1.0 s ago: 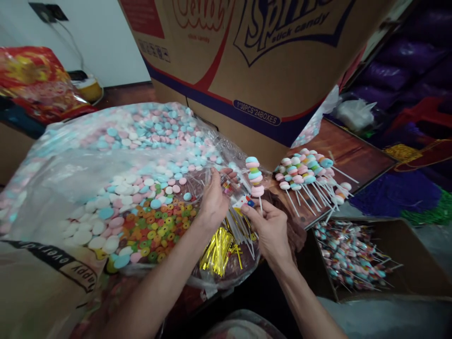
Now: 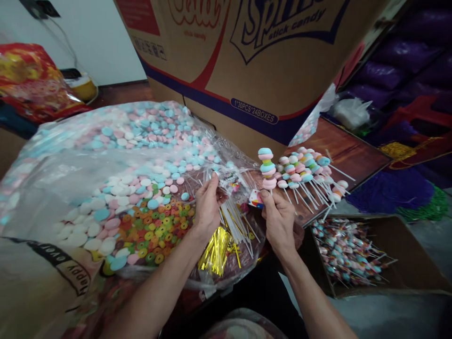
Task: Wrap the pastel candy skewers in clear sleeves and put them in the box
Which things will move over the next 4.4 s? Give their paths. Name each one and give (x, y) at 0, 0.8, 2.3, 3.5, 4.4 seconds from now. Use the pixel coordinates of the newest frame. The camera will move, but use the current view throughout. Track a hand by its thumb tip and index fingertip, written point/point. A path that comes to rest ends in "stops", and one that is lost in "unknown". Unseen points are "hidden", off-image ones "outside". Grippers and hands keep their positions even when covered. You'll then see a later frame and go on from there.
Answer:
pastel candy skewer: (268, 169) hidden (246, 206) (230, 182) (195, 150)
clear printed sleeve: (242, 194) (237, 187) (228, 193) (230, 182) (195, 148)
left hand: (219, 172)/(222, 180) (219, 175)/(218, 179) (220, 178)/(223, 184) (245, 190)/(253, 195) (203, 165)/(200, 172)

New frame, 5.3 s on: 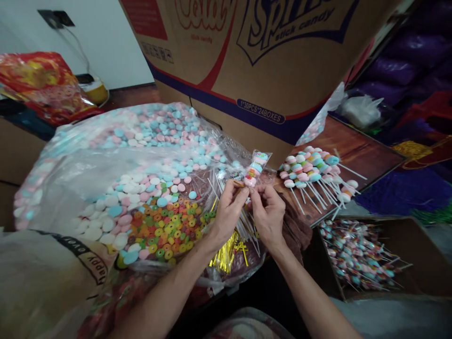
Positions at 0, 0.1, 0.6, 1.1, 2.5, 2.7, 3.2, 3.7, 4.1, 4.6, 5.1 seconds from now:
pastel candy skewer: (254, 170) (252, 171) (263, 177) (267, 181) (258, 183) (261, 193) (272, 187) (415, 229) hidden hidden hidden
clear printed sleeve: (255, 169) (253, 169) (263, 175) (267, 180) (257, 182) (261, 192) (271, 183) (419, 228) hidden hidden hidden
gold twist tie: (240, 185) (240, 184) (256, 198) (257, 197) (263, 178) (267, 189) (280, 219) hidden hidden hidden hidden
brown cloth: (293, 224) (293, 224) (293, 224) (293, 224) (293, 224) (293, 224) (293, 224) (293, 224) (293, 224) (306, 219) (301, 216)
left hand: (248, 189)/(245, 188) (248, 187)/(246, 190) (255, 196)/(248, 201) (261, 195)/(261, 192) unknown
right hand: (252, 189)/(252, 196) (250, 190)/(250, 195) (258, 196)/(256, 194) unknown

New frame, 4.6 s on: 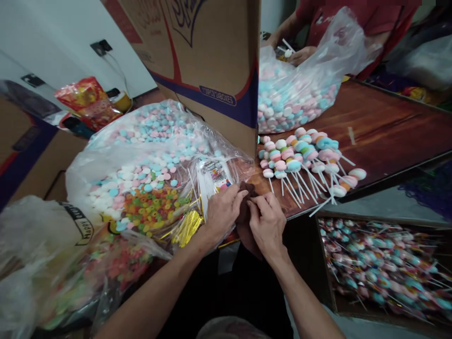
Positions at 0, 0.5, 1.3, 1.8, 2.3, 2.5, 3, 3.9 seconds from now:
brown cloth: (246, 213) (240, 209) (193, 205) stops
clear printed sleeve: hidden (220, 183) (213, 182) (212, 183) (212, 187) (214, 184) (223, 186) (210, 178)
left hand: (244, 191)/(240, 201) (218, 182)/(217, 179) (202, 174)/(207, 179) (205, 177)/(208, 179) (201, 176)/(205, 187) (198, 175)/(201, 181) (205, 177)/(205, 181) (195, 170)/(196, 174)
right hand: (253, 200)/(249, 205) (252, 198)/(254, 205) (223, 175)/(223, 187) (225, 174)/(227, 190) (224, 178)/(229, 196) (227, 181)/(234, 199) (248, 180)/(249, 194) (261, 207)/(260, 209)

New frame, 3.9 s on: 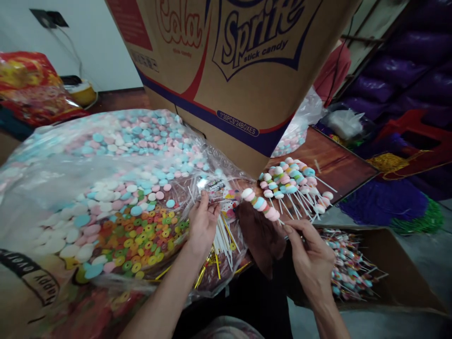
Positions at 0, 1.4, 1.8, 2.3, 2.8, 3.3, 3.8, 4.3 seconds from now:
clear printed sleeve: (224, 199) (217, 204) (218, 203) (223, 208) (223, 206) (223, 203) (221, 202) (219, 199)
pastel candy skewer: (261, 205) (238, 212) (234, 212) (231, 214) (227, 214) (227, 209) (224, 205) (220, 201)
left hand: (208, 190)/(207, 194) (205, 191)/(209, 195) (216, 193)/(221, 196) (222, 196)/(226, 202) (218, 194)/(228, 201) (229, 199)/(235, 208) (228, 196)/(233, 202) (228, 205)/(235, 211)
right hand: (288, 227)/(285, 229) (265, 228)/(261, 232) (260, 231)/(255, 235) (250, 233)/(245, 236) (242, 234)/(241, 243) (241, 236)/(238, 241) (239, 232)/(234, 232) (235, 235)/(234, 247)

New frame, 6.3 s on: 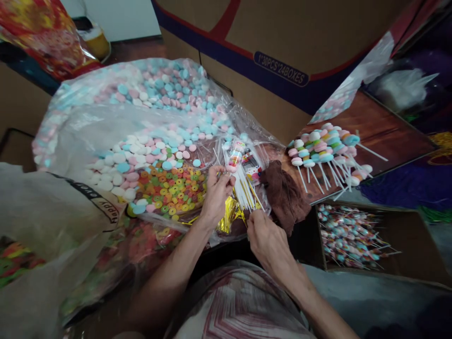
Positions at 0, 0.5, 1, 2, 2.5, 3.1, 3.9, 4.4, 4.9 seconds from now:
clear printed sleeve: (236, 155) (236, 157) (239, 155) (254, 162) (265, 162) (261, 159) (282, 172) hidden hidden
pastel candy skewer: (236, 157) (236, 159) (238, 157) (253, 164) (264, 164) (261, 162) (282, 176) hidden hidden
gold twist tie: hidden hidden (255, 195) (246, 180) (255, 182) (256, 180) (284, 199) hidden hidden
clear printed sleeve: hidden hidden hidden hidden hidden hidden hidden (244, 155) (265, 172)
left hand: (233, 174)/(227, 171) (234, 173)/(226, 173) (236, 174)/(229, 172) (246, 176)/(240, 183) (258, 179)/(257, 183) (259, 181)/(253, 181) (291, 187)/(290, 197) (249, 164)/(248, 163) (263, 166)/(260, 168)
right hand: (252, 221)/(250, 224) (254, 220)/(250, 222) (259, 197)/(258, 204) (249, 181)/(251, 186) (255, 183)/(259, 186) (263, 187)/(254, 184) (289, 199)/(279, 198) (361, 201)/(353, 197) (270, 171)/(268, 175)

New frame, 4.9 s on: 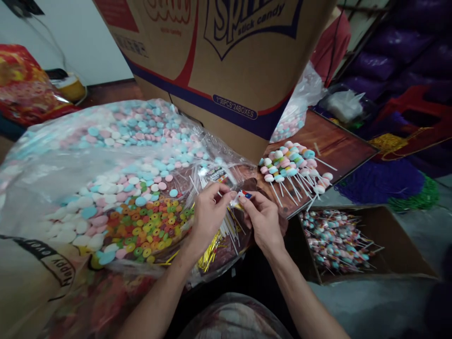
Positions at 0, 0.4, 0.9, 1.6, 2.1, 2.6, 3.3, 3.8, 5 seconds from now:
clear printed sleeve: (238, 197) (240, 197) (241, 199) (238, 193) (227, 190) (221, 189) (220, 192) (232, 199) (216, 187)
pastel candy skewer: hidden hidden hidden hidden (287, 169) (256, 199) (241, 203) (236, 202) (217, 188)
left hand: (235, 192)/(232, 194) (235, 194)/(233, 195) (228, 187)/(220, 194) (219, 181)/(216, 185) (206, 182)/(207, 183) (201, 178)/(204, 182) (206, 179)/(208, 186) (221, 180)/(228, 187) (225, 208)/(229, 207)
right hand: (241, 196)/(242, 198) (247, 197)/(250, 208) (255, 196)/(261, 215) (289, 182)/(281, 197) (298, 183)/(292, 185) (285, 218)/(278, 217) (269, 218)/(265, 222) (255, 214)/(251, 218) (228, 209)/(229, 222)

